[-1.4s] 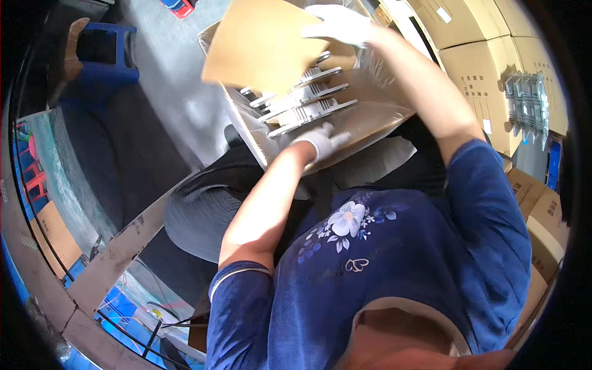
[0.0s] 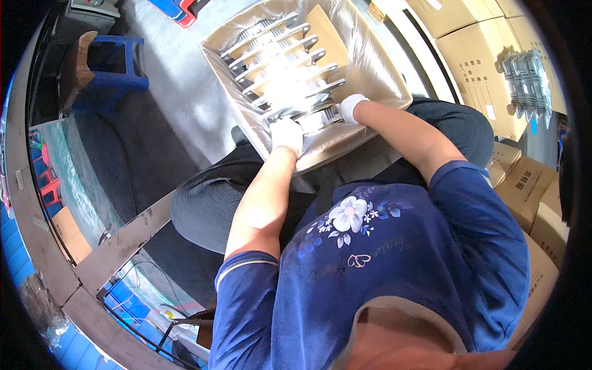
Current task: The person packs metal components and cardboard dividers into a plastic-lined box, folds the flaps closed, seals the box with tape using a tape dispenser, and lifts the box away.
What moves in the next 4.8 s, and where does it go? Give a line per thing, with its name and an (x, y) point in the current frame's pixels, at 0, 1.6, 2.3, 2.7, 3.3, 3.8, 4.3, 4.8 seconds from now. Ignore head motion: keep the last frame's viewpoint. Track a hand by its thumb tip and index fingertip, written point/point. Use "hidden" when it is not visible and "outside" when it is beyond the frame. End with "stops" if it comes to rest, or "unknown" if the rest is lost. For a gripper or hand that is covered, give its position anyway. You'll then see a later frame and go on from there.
finned metal housing: (313, 117) (303, 92) stops
finned metal housing: (536, 81) (538, 84) hidden (323, 73) (312, 72) (335, 107) (322, 122) (317, 126)
left hand: (293, 128)/(292, 129) (306, 118)/(295, 93) (308, 33)/(291, 14) (287, 33)/(293, 29) (298, 67)/(290, 42) (329, 109)/(328, 93) (321, 130)/(319, 119) (307, 131)/(303, 129)
right hand: (339, 111)/(343, 111) (534, 78)/(536, 71) outside (310, 79)/(307, 64) (296, 128)/(300, 113) (365, 107)/(359, 91) (353, 126)/(348, 118) (330, 129)/(329, 124)

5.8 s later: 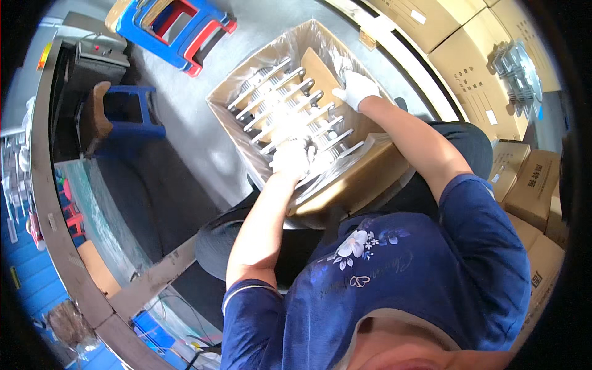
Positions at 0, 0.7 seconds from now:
small cardboard divider: (321, 78) (358, 99)
finned metal housing: (317, 155) (335, 158)
left hand: (312, 154)/(308, 151) (304, 125)/(302, 116)
right hand: (337, 90)/(344, 85) (455, 10)/(463, 15)

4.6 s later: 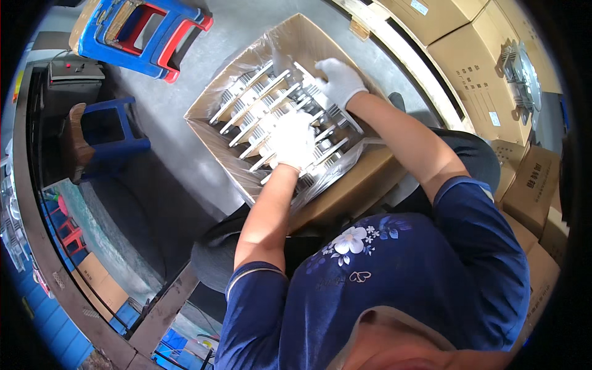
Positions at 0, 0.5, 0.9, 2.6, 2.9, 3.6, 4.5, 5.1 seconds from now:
finned metal housing: (524, 80) (524, 80) (524, 80) (536, 88) (497, 36) (359, 78) (386, 66) (361, 89)
left hand: (311, 128)/(308, 116) (315, 128)/(309, 115) (314, 129)/(311, 116) (327, 116)/(333, 106) (337, 118)/(343, 103) (340, 121)/(348, 102) stops
right hand: (318, 84)/(324, 72) (321, 98)/(331, 92) (323, 86)/(329, 85) outside unknown

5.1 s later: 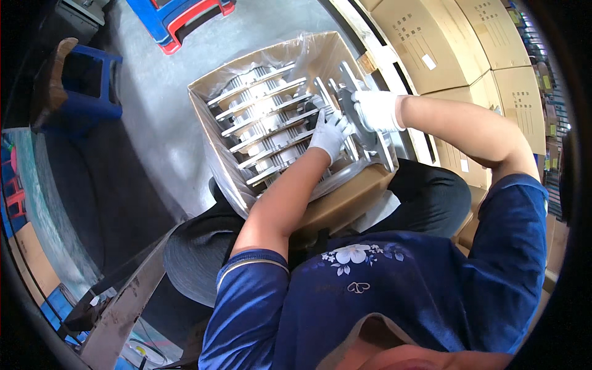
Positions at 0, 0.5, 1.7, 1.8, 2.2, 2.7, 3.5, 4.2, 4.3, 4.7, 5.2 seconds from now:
finned metal housing: (362, 117) (355, 115) (349, 108) (346, 108) (345, 113) (355, 119) (346, 119) (360, 122) (360, 122) hidden hidden
clear plastic box liner: (287, 120) (287, 120) (287, 120) (287, 120) (287, 120) (283, 131) (288, 125) (296, 131) stops
left hand: (337, 139)/(347, 127) (337, 144)/(346, 130) (340, 142)/(352, 126) (345, 136)/(358, 123) (349, 127)/(351, 124) (355, 122)/(349, 120) (360, 153)/(360, 147) (323, 237)/(317, 214) (336, 226)/(329, 198) (223, 327)/(210, 326) (217, 355)/(208, 357)
right hand: (373, 119)/(374, 117) (361, 114)/(363, 111) (369, 113)/(364, 101) (370, 138)/(368, 129) (378, 165)/(378, 165) (380, 169)/(381, 168) (387, 159)/(389, 157) (393, 119)/(388, 116) (400, 109)/(394, 103) (382, 75)/(378, 69) (380, 72)/(375, 66)

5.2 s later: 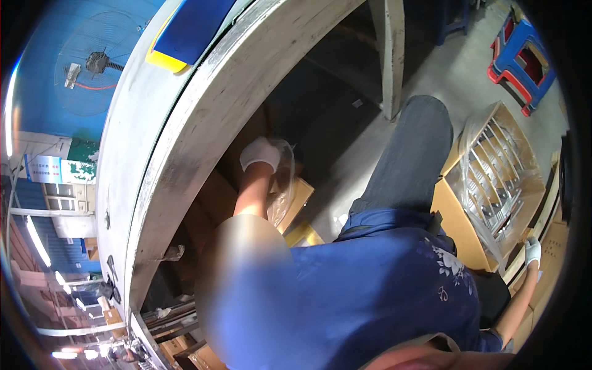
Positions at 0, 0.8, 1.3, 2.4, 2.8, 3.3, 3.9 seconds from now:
large cardboard sheet: hidden (523, 184) (495, 182) (510, 190) stops
clear plastic box liner: (492, 183) (492, 183) (492, 183) (477, 185) (475, 184) (478, 189) (495, 187)
left hand: (277, 149)/(264, 140) (496, 214)/(509, 197) (471, 192)/(477, 176) (448, 115)/(443, 128) (464, 98)/(463, 107) (446, 91)/(442, 92) (463, 61)/(459, 65)
right hand: (528, 241)/(529, 237) (529, 210)/(522, 209) (505, 216)/(505, 222) (515, 238)/(505, 242) (522, 213)/(519, 211) (536, 248)/(535, 248) unknown

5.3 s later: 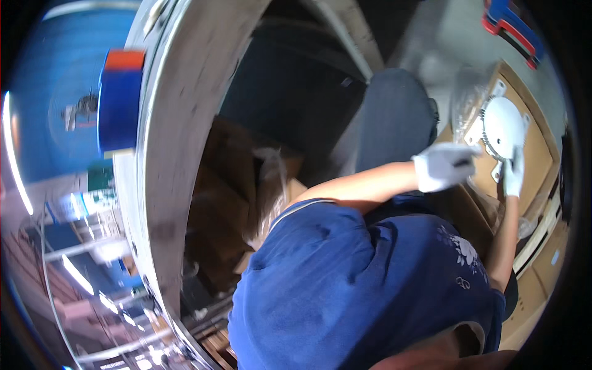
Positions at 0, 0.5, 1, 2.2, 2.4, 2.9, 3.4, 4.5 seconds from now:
finned metal housing: hidden hidden hidden hidden hidden (279, 192) (546, 176) hidden
left hand: (467, 178)/(475, 163) (263, 164)/(257, 161) (254, 194)/(246, 188) (253, 171)/(246, 171) (239, 171)/(234, 172) (228, 202)/(225, 200) unknown
right hand: (513, 162)/(521, 152) (519, 159)/(522, 153) (525, 191)/(524, 186) (500, 200)/(502, 199) (520, 192)/(517, 197) (530, 167)/(524, 161) unknown

